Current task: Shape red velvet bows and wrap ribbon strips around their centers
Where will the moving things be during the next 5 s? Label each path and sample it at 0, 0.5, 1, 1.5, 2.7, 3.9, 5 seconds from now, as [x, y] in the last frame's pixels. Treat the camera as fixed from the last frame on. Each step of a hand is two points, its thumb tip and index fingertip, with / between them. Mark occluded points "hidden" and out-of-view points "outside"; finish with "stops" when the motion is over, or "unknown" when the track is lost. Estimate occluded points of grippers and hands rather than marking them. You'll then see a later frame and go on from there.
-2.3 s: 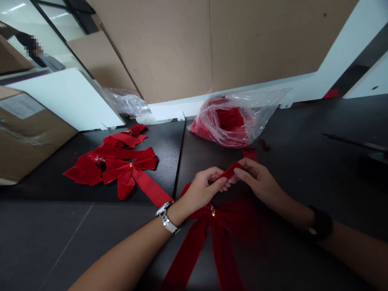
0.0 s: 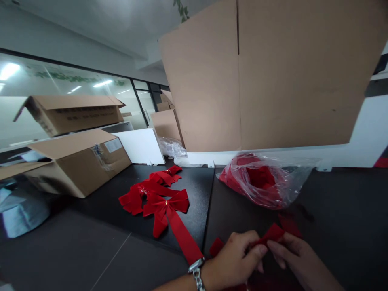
red velvet bow with long tails: [246, 288] [247, 269] [255, 249] [257, 252] [261, 255] [281, 284] outside
short red velvet ribbon strip: [271, 236] [277, 236] [269, 251] [265, 255] [264, 242] outside outside
short red velvet ribbon strip: [289, 224] [289, 224] [289, 224] [289, 224] [289, 224] [289, 221] [282, 232]
left hand: [266, 250]/[261, 260] [250, 290]/[250, 269] [259, 258]/[254, 244] [262, 264]/[259, 251] [270, 275]/[261, 247] [277, 284]/[276, 269] outside
right hand: [266, 238]/[278, 257] [280, 233]/[283, 240] [269, 255]/[264, 254] [264, 264]/[261, 264] [264, 244]/[269, 254] [287, 221]/[290, 210] [289, 237]/[281, 225]

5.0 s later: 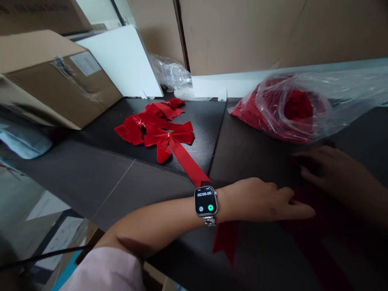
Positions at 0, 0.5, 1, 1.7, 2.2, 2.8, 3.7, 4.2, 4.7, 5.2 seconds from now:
short red velvet ribbon strip: [298, 162] hidden hidden [286, 170] [285, 172] [291, 188] [315, 205] [315, 177] [297, 161] [303, 165]
left hand: [285, 205]/[297, 207] [282, 206]/[299, 208] [280, 209]/[299, 208] [299, 184]/[274, 182] [287, 184]/[270, 183] [296, 193]/[277, 193] [326, 213]/[285, 207] [317, 176]/[292, 187] [286, 148]/[275, 171] [298, 171]/[283, 166]

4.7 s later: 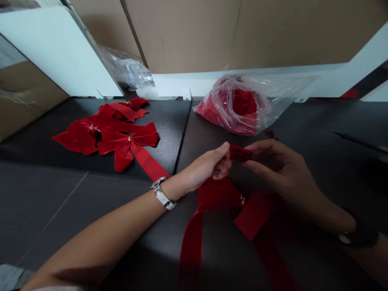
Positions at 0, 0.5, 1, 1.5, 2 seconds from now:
short red velvet ribbon strip: [239, 154] [245, 156] [244, 166] [242, 163] [244, 170]
left hand: [231, 143]/[227, 164] [240, 162]/[232, 158] [241, 167]/[233, 164] [242, 166]/[231, 162] [249, 185]/[240, 163]
right hand: [244, 162]/[246, 153] [243, 162]/[244, 151] [237, 170]/[244, 168] [235, 170]/[236, 161] [243, 167]/[247, 166]

